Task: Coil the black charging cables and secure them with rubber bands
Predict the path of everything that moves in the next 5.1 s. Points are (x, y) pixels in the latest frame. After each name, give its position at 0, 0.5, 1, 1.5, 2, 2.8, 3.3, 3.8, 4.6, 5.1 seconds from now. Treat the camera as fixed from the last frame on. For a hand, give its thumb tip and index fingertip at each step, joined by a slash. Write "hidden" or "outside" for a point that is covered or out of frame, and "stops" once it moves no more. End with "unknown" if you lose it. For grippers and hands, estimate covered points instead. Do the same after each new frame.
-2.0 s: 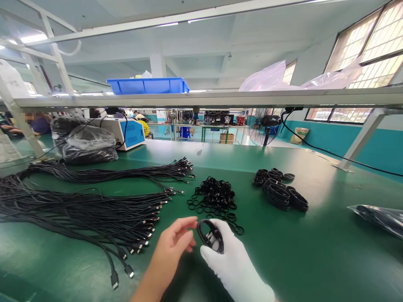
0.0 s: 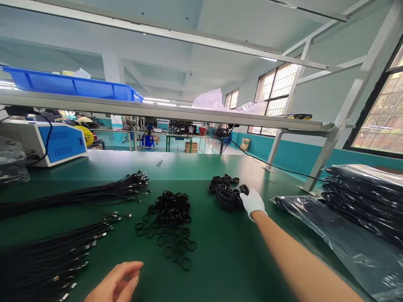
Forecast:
black charging cable: (244, 190) (241, 203) stops
black charging cable: hidden hidden hidden outside outside outside (184, 254) (152, 275) (184, 262) outside
right hand: (242, 191)/(245, 189) (243, 189)/(246, 186) (136, 292)/(146, 260) outside/(142, 270) outside outside (208, 206)/(198, 200) (172, 275)/(144, 284) (181, 237)/(179, 239) outside

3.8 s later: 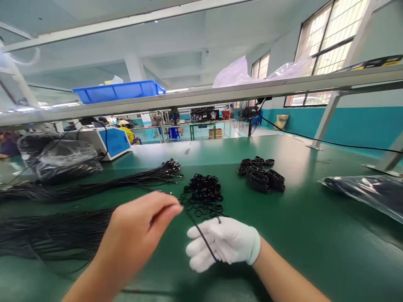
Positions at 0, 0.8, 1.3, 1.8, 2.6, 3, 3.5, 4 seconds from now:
black charging cable: (196, 226) (220, 223) (209, 253) (205, 263) (207, 232) (197, 274) (201, 238) (192, 279)
right hand: (212, 230)/(191, 234) (216, 204)/(214, 206) (209, 251)/(182, 242) (199, 250)/(183, 252) (201, 223)/(192, 217) (194, 285)/(180, 292) (196, 225)/(190, 219) (183, 284)/(167, 288)

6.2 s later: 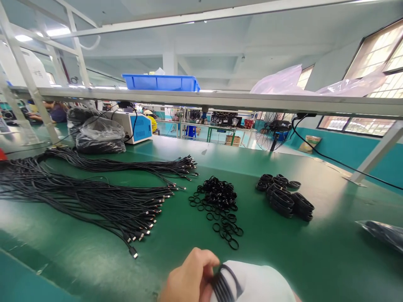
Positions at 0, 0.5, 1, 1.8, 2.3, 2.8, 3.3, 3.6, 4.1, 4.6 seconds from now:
black charging cable: hidden (218, 284) (207, 269) (206, 261) (200, 266) (202, 262) (247, 217) (244, 218) (221, 229) (218, 237)

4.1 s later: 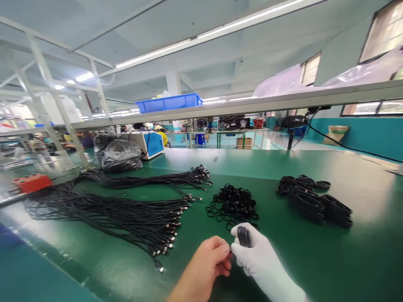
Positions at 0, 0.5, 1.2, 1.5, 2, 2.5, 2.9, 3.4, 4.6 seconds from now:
black charging cable: (244, 239) (241, 248) (230, 258) (234, 250) (243, 266) (244, 253) (238, 261) (225, 248) (222, 255)
black rubber band: (231, 254) (227, 260) (237, 280) (222, 249) (231, 275) (234, 249) (236, 257) hidden hidden
left hand: (233, 247)/(228, 252) (220, 265)/(223, 268) (229, 280)/(233, 261) (215, 239)/(220, 251) (225, 267)/(230, 298) (237, 253)/(230, 245) (227, 246)/(235, 235) (224, 234)/(221, 242) (212, 243)/(223, 239)
right hand: (233, 245)/(232, 235) (232, 255)/(231, 244) (228, 281)/(226, 223) (232, 273)/(220, 250) outside/(226, 251) (248, 279)/(230, 244) (248, 258)/(216, 251) (224, 255)/(216, 230) (221, 277)/(211, 245)

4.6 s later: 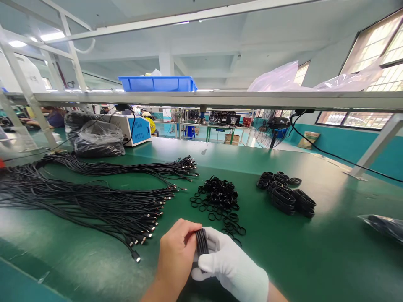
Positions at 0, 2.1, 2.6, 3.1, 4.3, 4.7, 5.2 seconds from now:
black charging cable: (201, 246) (263, 185) stops
black charging cable: hidden hidden hidden hidden (78, 231) (89, 236) (94, 245)
right hand: (198, 269)/(191, 237) (256, 186)/(261, 182) (261, 194)/(264, 192) (251, 203)/(253, 198) (204, 242)/(202, 233) (203, 243)/(201, 235) (201, 245)/(200, 236)

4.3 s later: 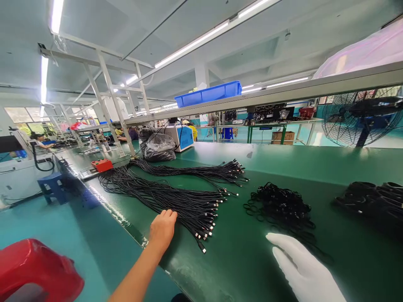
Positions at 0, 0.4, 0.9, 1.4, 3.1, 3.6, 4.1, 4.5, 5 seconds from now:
black charging cable: (161, 214) (168, 219) (173, 227) (270, 266) (294, 246) (299, 245) (318, 288) (320, 278) (316, 263)
left hand: (173, 220)/(178, 221) (179, 231)/(185, 232) (186, 249)/(189, 248) (282, 284)/(282, 274) (276, 206)/(273, 215) (255, 256)/(258, 267) (285, 255)/(281, 261) (264, 244)/(271, 255) unknown
right hand: (276, 250)/(269, 240) (275, 251)/(268, 241) (275, 253)/(268, 243) (263, 286)/(254, 298) (311, 267)/(269, 264) (338, 218)/(327, 221) (324, 277)/(277, 264) (356, 274)/(297, 248) (308, 246)/(288, 241)

